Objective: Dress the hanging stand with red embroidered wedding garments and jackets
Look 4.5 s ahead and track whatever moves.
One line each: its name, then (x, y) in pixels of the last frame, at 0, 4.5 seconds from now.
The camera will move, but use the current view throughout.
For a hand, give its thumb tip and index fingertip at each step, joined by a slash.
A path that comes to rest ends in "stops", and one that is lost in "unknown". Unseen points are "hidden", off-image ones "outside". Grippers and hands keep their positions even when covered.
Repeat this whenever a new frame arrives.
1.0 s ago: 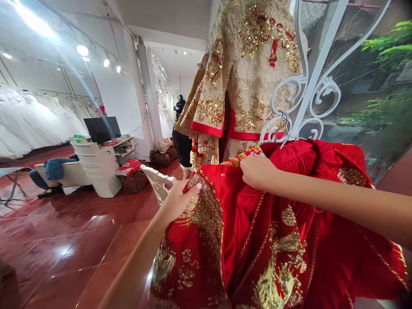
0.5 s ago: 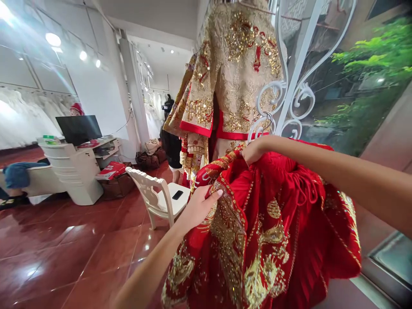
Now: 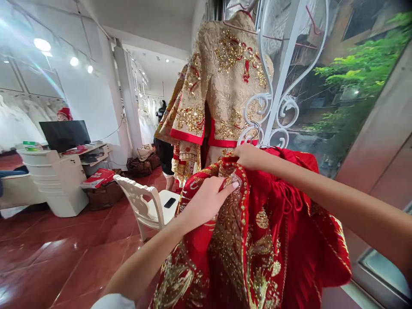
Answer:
red jacket with gold embroidery: (241, 232) (257, 223)
left hand: (237, 182)/(227, 197) (213, 174)/(203, 175)

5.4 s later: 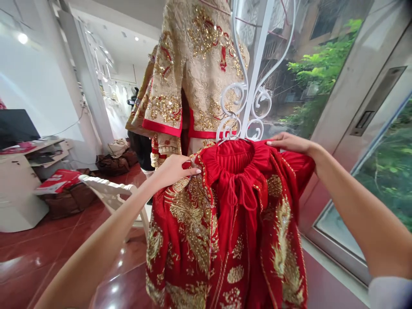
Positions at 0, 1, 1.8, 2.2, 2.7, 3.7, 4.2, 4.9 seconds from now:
red jacket with gold embroidery: (222, 227) (211, 222) (210, 220) (212, 221) (205, 210) (209, 216) (212, 215) (212, 208)
left hand: (201, 170)/(190, 172) (208, 162)/(202, 173) (155, 187)/(158, 189) (208, 180)/(203, 164) (277, 168)/(274, 162) (291, 166)/(282, 166) (289, 174)/(277, 173) (290, 164)/(277, 165)

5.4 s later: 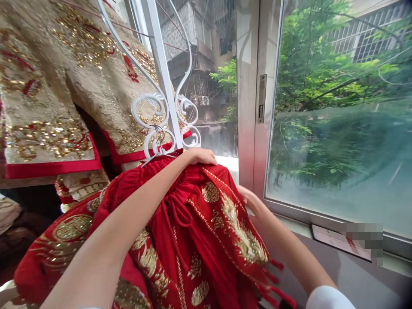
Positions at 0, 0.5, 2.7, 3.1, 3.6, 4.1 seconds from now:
red jacket with gold embroidery: (161, 240) (162, 234) (183, 253) (155, 264) (175, 256) (182, 261)
left hand: (216, 164)/(215, 168) (218, 168)/(213, 175) (199, 176)/(215, 176) (137, 249)/(108, 240) (154, 239)/(157, 239) (157, 260)/(162, 260)
right hand: (221, 187)/(225, 192) (224, 182)/(220, 179) (227, 190)/(231, 200) (206, 214)/(217, 185) (213, 214)/(215, 189) (218, 232)/(212, 207)

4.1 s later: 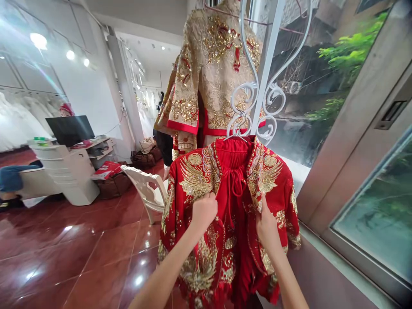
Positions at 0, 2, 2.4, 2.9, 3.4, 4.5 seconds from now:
red jacket with gold embroidery: (225, 210) (219, 199) (224, 199) (225, 202) (223, 202) (225, 191)
left hand: (212, 199)/(214, 201) (245, 206)/(245, 199) (233, 210)/(228, 199) (202, 212)/(198, 209) (231, 190)/(230, 193) (201, 268)/(198, 271)
right hand: (258, 211)/(262, 191) (279, 245)/(272, 248) (260, 275)/(256, 272) (246, 212)/(275, 200) (241, 207)/(251, 187) (252, 286)/(253, 276)

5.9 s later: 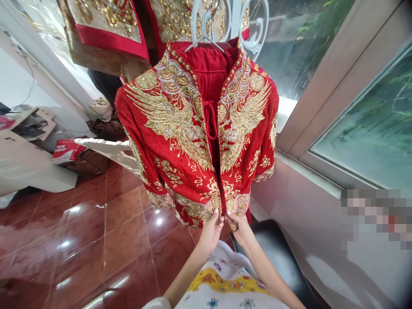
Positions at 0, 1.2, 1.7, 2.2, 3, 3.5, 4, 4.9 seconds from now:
left hand: (219, 210)/(219, 212) (220, 212)/(221, 214) (221, 215)/(219, 214) (218, 213)/(216, 215) (214, 214)/(212, 220) (214, 211)/(212, 210) (212, 204)/(211, 202) (217, 207)/(214, 210)
right hand: (227, 212)/(230, 206) (228, 214)/(228, 211) (225, 214)/(226, 212) (222, 213)/(223, 214) (220, 218)/(225, 234) (214, 210)/(217, 217) (211, 200)/(211, 205) (213, 205)/(214, 214)

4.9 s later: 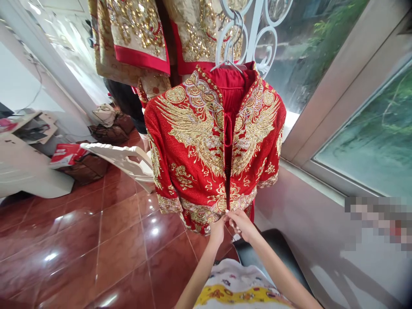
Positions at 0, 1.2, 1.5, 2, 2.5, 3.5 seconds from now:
right hand: (225, 211)/(226, 220) (227, 215)/(230, 219) (229, 218)/(233, 224) (230, 214)/(230, 220) (228, 215)/(228, 221) (229, 187)/(228, 193)

